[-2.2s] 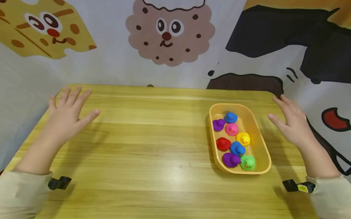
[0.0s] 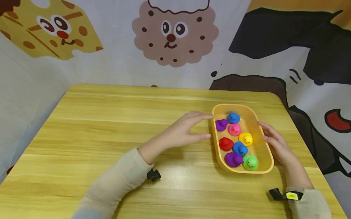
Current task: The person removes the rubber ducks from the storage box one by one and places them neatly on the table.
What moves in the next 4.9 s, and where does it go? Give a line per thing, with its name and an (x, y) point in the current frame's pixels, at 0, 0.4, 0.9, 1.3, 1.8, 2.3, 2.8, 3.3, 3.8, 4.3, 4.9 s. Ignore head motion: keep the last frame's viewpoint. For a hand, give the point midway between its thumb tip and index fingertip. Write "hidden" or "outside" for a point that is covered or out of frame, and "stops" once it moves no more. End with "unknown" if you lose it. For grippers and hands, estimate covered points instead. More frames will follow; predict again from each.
red rubber duck: (226, 144) (226, 144) (226, 144) (226, 144) (227, 144) (228, 142) (229, 132) (220, 119) (204, 111) (191, 112) (187, 114)
left hand: (214, 127) (227, 134) (230, 137) (231, 139) (228, 143) (231, 141) (233, 133) (224, 119) (207, 110) (195, 110) (191, 112)

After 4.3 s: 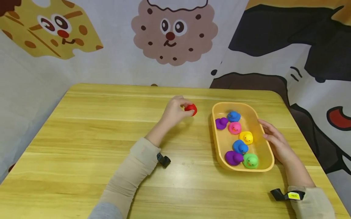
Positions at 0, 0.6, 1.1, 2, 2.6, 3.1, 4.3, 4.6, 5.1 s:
left hand: (194, 108) (190, 111) (190, 112) (192, 109) (217, 118) (242, 141) (258, 166) stops

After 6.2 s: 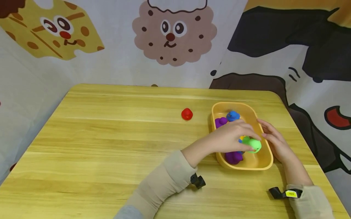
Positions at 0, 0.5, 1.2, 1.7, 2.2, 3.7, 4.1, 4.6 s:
green rubber duck: (252, 145) (235, 134) (203, 122) (187, 116) (180, 114) (174, 113) stops
left hand: (259, 146) (241, 136) (207, 123) (191, 117) (183, 113) (176, 112) (176, 112) (177, 108)

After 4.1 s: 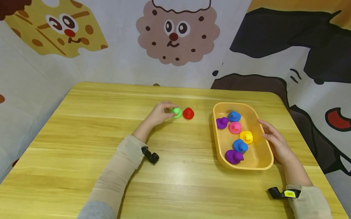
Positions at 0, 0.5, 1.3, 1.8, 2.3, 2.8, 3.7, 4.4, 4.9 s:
purple rubber duck: (234, 157) (234, 157) (234, 157) (234, 157) (234, 157) (234, 157) (235, 157) (237, 154) (240, 149)
left hand: (178, 111) (179, 107) (209, 116) (231, 133) (244, 146) (246, 154) (243, 160) (245, 155) (248, 151)

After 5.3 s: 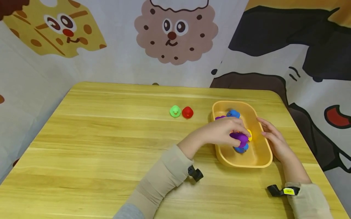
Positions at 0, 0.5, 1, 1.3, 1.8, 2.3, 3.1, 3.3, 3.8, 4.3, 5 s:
purple rubber duck: (239, 139) (230, 131) (213, 124) (202, 119) (185, 112) (172, 107) (162, 106) (161, 107) (161, 108) (162, 110) (163, 111)
left hand: (247, 141) (238, 133) (219, 125) (207, 120) (189, 113) (175, 107) (163, 105) (163, 105) (163, 107) (164, 109) (165, 110)

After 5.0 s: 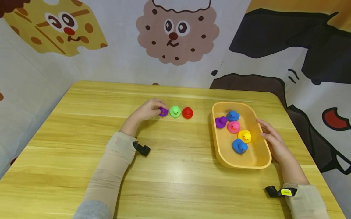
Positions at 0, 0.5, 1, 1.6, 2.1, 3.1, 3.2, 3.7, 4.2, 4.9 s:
left hand: (165, 110) (164, 108) (169, 102) (192, 106) (211, 119) (240, 140) (242, 142) (249, 145) (249, 145) (247, 147)

